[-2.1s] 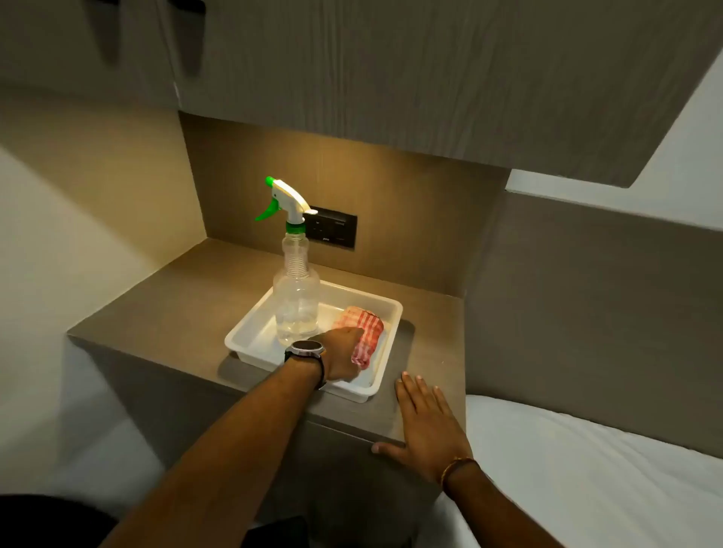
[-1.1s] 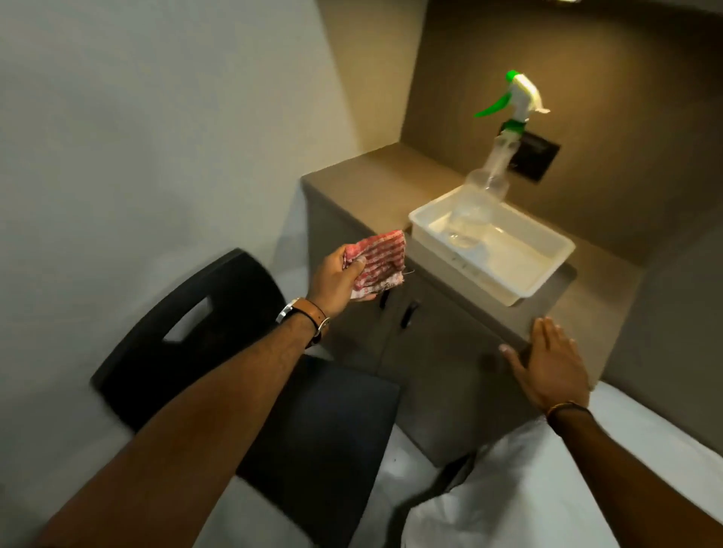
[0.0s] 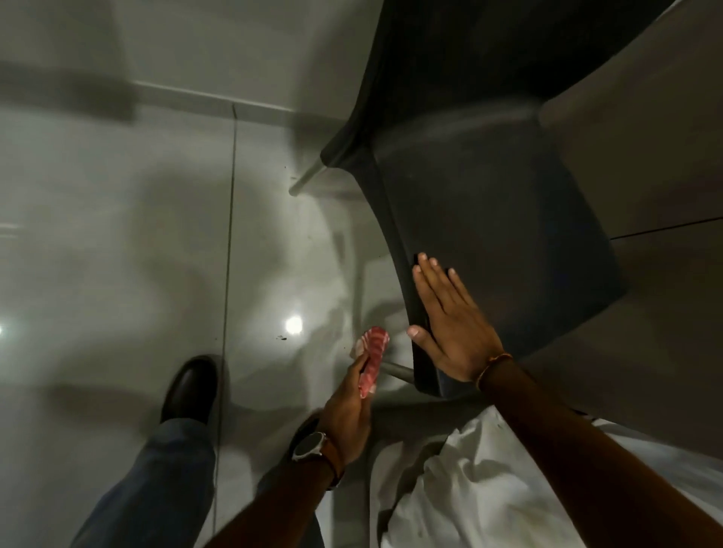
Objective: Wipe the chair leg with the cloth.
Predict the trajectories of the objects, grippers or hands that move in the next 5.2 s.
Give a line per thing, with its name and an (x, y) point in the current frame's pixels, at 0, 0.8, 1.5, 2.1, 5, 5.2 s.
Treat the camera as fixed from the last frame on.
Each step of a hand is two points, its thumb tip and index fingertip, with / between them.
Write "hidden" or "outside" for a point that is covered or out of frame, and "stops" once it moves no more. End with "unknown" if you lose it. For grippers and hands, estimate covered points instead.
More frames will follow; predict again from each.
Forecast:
red and white checkered cloth: (372, 358) (382, 360) (394, 372) (413, 392) (306, 289) (278, 226)
left hand: (372, 375)/(374, 339) (385, 368)/(396, 352) (405, 364)/(413, 347) (429, 394)/(415, 356) (303, 286)/(315, 279) (270, 223)/(284, 210)
right hand: (407, 322)/(418, 267) (411, 323)/(421, 265) (412, 323)/(420, 266) (411, 322)/(420, 267) (398, 292)/(397, 241) (367, 223)/(352, 181)

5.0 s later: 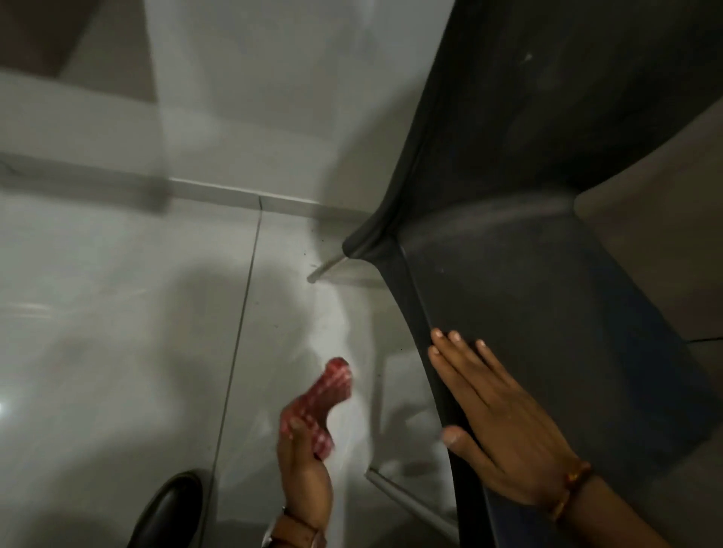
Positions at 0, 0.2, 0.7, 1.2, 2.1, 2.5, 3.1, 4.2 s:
red and white checkered cloth: (317, 404) (290, 326) (327, 246) (322, 262) (317, 263) (340, 232) (325, 253) (342, 232)
left hand: (314, 405)/(330, 387) (280, 326)/(298, 305) (320, 255)/(317, 242) (324, 268)/(332, 250) (318, 266)/(335, 261) (343, 251)/(348, 239) (321, 252)/(337, 246) (330, 242)/(343, 232)
right hand: (436, 420)/(431, 348) (395, 326)/(377, 277) (390, 308)/(390, 305) (391, 296)/(381, 309) (387, 302)/(384, 300) (387, 293)/(380, 302) (390, 289)/(377, 303) (389, 297)/(378, 304)

